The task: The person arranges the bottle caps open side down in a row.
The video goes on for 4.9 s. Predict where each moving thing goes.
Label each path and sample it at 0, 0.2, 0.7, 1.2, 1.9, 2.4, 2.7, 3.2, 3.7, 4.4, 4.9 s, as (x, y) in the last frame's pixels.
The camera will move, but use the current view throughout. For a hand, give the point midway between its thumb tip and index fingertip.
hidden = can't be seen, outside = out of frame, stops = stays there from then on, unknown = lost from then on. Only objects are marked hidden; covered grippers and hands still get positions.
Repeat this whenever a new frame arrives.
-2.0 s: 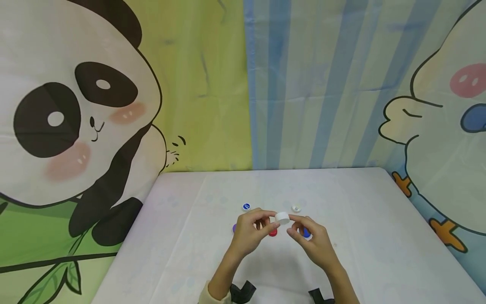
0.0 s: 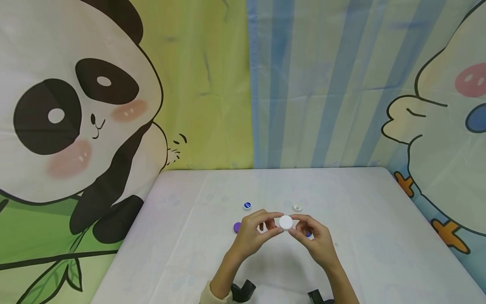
plain white bottle cap: (286, 222) (286, 222) (279, 206) (273, 202) (274, 210) stops
left hand: (281, 225) (281, 225) (275, 208) (270, 203) (270, 210) (268, 204) (281, 199) (295, 206) (294, 210) (296, 205) (288, 211)
right hand: (289, 227) (289, 227) (282, 210) (275, 205) (277, 212) (279, 209) (291, 202) (303, 205) (300, 210) (301, 205) (295, 212)

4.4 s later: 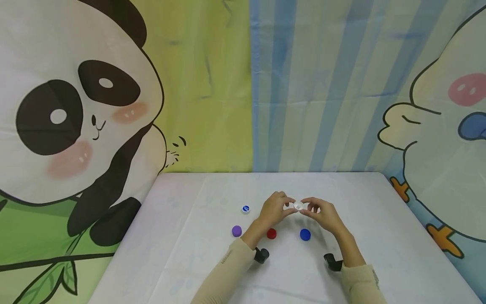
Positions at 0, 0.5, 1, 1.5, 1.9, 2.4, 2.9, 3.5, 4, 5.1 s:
white bottle cap with QR code: (298, 205) (291, 211) (289, 225) (288, 226) (289, 227) (288, 227) (289, 228) (289, 229) (285, 225) (286, 231)
left hand: (295, 208) (287, 214) (285, 227) (284, 229) (282, 226) (283, 228) (284, 230) (282, 231) (281, 229) (283, 233)
right hand: (300, 208) (294, 215) (291, 229) (290, 231) (291, 230) (290, 230) (290, 231) (290, 232) stops

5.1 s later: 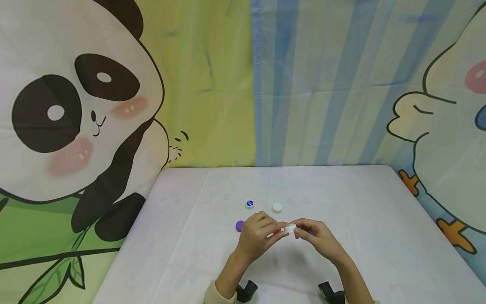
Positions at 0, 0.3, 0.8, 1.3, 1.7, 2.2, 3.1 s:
white bottle cap with QR code: (290, 228) (290, 228) (292, 225) (294, 223) (306, 210) (311, 205) (308, 212)
left hand: (286, 230) (286, 231) (287, 228) (290, 226) (303, 212) (309, 206) (306, 214)
right hand: (291, 230) (291, 230) (293, 228) (295, 226) (308, 213) (313, 208) (310, 215)

